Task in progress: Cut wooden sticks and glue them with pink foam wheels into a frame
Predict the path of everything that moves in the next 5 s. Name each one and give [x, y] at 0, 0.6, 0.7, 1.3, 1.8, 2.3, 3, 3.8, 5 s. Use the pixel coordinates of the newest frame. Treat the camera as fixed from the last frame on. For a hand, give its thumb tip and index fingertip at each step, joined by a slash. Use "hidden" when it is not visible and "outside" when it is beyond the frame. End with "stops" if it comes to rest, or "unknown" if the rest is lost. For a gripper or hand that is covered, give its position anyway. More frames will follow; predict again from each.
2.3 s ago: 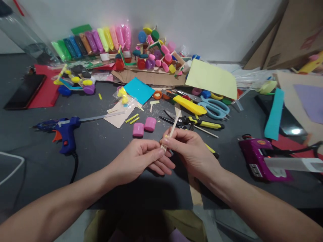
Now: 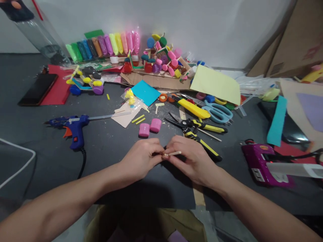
long wooden stick: [173, 154] [170, 157] [169, 158] [181, 139] [164, 133] [164, 132] [167, 136] [173, 138] [166, 133]
bunch of short wooden sticks: [164, 155] [165, 156] [165, 156] [171, 150] [162, 145] [162, 144] [164, 148] [168, 151] [161, 147]
left hand: [165, 155]/[165, 162] [163, 152]/[164, 157] [162, 152]/[163, 158] [175, 159]/[170, 162] [174, 151]/[163, 157] [173, 147]/[162, 156] [175, 155]/[165, 160] [176, 159]/[165, 165] [169, 155]/[165, 167]
right hand: [164, 154]/[166, 160] [165, 154]/[168, 161] [165, 154]/[167, 160] [166, 150]/[172, 156] [164, 151]/[166, 141] [163, 152]/[166, 143] [163, 160]/[167, 135] [163, 151]/[173, 158] [192, 137]/[197, 136]

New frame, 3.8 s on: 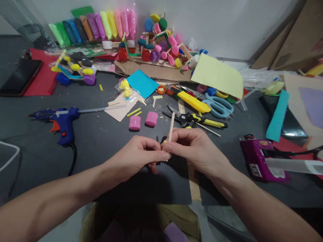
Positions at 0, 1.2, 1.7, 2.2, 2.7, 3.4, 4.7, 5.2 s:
long wooden stick: [171, 133] [164, 127] [163, 124] [162, 123] [163, 123] [164, 129] stops
bunch of short wooden sticks: [165, 147] [157, 143] [155, 141] [153, 141] [154, 140] [155, 145] stops
black and yellow snips: [192, 120] [192, 120] [190, 123] [193, 128] [203, 138] [193, 151] stops
left hand: [174, 156]/[162, 162] [166, 152]/[161, 164] [164, 152]/[157, 164] [162, 151]/[158, 161] [162, 153]/[156, 162] [161, 159]/[156, 166] [161, 158]/[154, 165] [161, 161]/[154, 166]
right hand: [159, 147]/[170, 154] [191, 132]/[196, 131] [195, 138]/[200, 132] [200, 139]/[200, 121] [212, 151]/[196, 129] [211, 163]/[187, 144] [207, 164]/[186, 144] [209, 166]/[187, 145]

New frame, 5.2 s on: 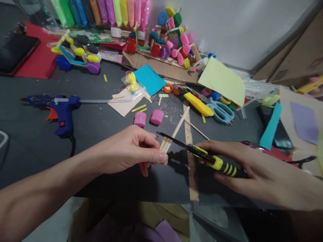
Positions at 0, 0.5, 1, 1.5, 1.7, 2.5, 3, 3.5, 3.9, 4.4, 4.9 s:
long wooden stick: [177, 130] [177, 130] [177, 131] [176, 131] [176, 130] [176, 130] [176, 131] [179, 119] [168, 102] [171, 103] [175, 108]
bunch of short wooden sticks: [165, 145] [164, 145] [165, 145] [165, 146] [165, 145] [164, 145] [164, 145] [153, 125] [145, 118] [149, 121] [147, 121]
black and yellow snips: [206, 156] [206, 156] [206, 156] [204, 156] [204, 156] [203, 155] [202, 156] [202, 147] [183, 135] [184, 137] [186, 142]
left hand: [172, 162]/[163, 166] [173, 161]/[164, 166] [171, 159]/[164, 166] [171, 161]/[164, 166] [171, 159]/[163, 166] [171, 158]/[163, 165] [171, 160]/[164, 166] [165, 131]/[164, 136] [157, 117]/[153, 131] [155, 121]/[154, 137] [162, 122]/[158, 142]
right hand: [214, 169]/[193, 147] [214, 171]/[191, 148] [215, 170]/[192, 146] [213, 170]/[192, 147] [212, 170]/[192, 147] [210, 169]/[190, 145] [210, 169]/[190, 148] [203, 158]/[189, 144] [185, 148]/[173, 132] [186, 148]/[174, 133] [188, 152]/[175, 138]

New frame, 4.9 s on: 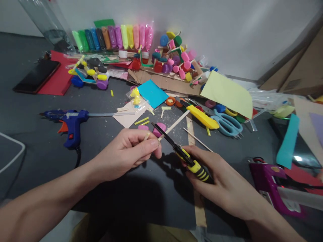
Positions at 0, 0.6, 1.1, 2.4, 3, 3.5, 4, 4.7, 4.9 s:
long wooden stick: [174, 126] [172, 123] [175, 125] [173, 124] [173, 125] [172, 125] [172, 125] [168, 120] [174, 125]
bunch of short wooden sticks: [147, 137] [147, 139] [146, 139] [144, 138] [142, 135] [144, 137] [142, 135] [138, 135] [139, 139]
black and yellow snips: [187, 158] [185, 157] [187, 160] [184, 155] [185, 156] [184, 154] [184, 155] [206, 145] [203, 134]
left hand: [161, 139]/[157, 158] [154, 138]/[151, 156] [158, 141]/[155, 158] [156, 136]/[153, 147] [160, 135]/[157, 146] [158, 134]/[155, 145] [159, 132]/[158, 143] [155, 129]/[153, 140] [156, 136]/[154, 144]
right hand: [190, 169]/[176, 153] [186, 168]/[175, 151] [188, 172]/[175, 153] [183, 167]/[175, 152] [185, 170]/[176, 155] [182, 167]/[174, 150] [182, 168]/[174, 151] [199, 161]/[194, 137] [202, 144]/[208, 130]

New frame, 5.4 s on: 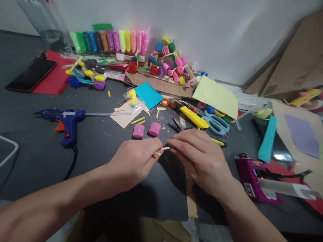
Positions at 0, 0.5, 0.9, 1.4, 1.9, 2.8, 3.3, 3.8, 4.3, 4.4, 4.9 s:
long wooden stick: [167, 149] hidden hidden hidden [171, 138] stops
bunch of short wooden sticks: [157, 155] [160, 155] [161, 155] [158, 149] [153, 147] [145, 136] [145, 135] [147, 143] [150, 147] stops
black and yellow snips: [184, 129] [184, 129] [184, 129] [184, 129] [194, 137] [198, 138] [211, 156] [187, 156] [186, 158] [186, 158] [188, 156]
left hand: [159, 149]/[155, 157] [157, 154]/[153, 162] [158, 153]/[155, 160] [164, 150]/[162, 156] [167, 148]/[167, 152] [160, 136]/[157, 142] [156, 134]/[154, 141] [157, 145]/[160, 148] [161, 149]/[158, 156] [161, 148]/[159, 155] [163, 149]/[159, 153]
right hand: [175, 151]/[168, 146] [166, 152]/[167, 161] [168, 153]/[169, 163] [174, 138]/[169, 139] [190, 145]/[195, 136] [190, 154]/[198, 122] [181, 159]/[175, 143] [176, 158]/[176, 144] [178, 160]/[178, 152] [180, 161]/[179, 153] [183, 158]/[186, 157]

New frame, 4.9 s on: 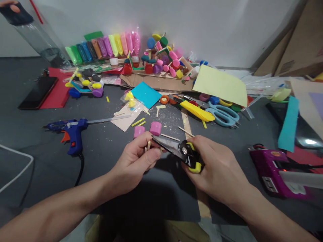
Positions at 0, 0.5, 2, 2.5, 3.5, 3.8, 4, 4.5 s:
left hand: [161, 149]/[158, 154] [161, 149]/[159, 154] [163, 145]/[166, 157] [159, 148]/[157, 150] [163, 150]/[159, 155] [161, 149]/[159, 151] [162, 149]/[160, 152] [162, 150]/[159, 154]
right hand: [186, 156]/[189, 155] [184, 159]/[184, 153] [188, 157]/[189, 156] [182, 158]/[183, 148] [191, 159]/[192, 159] [182, 159]/[183, 152] [183, 161]/[184, 154] [185, 162]/[188, 159]

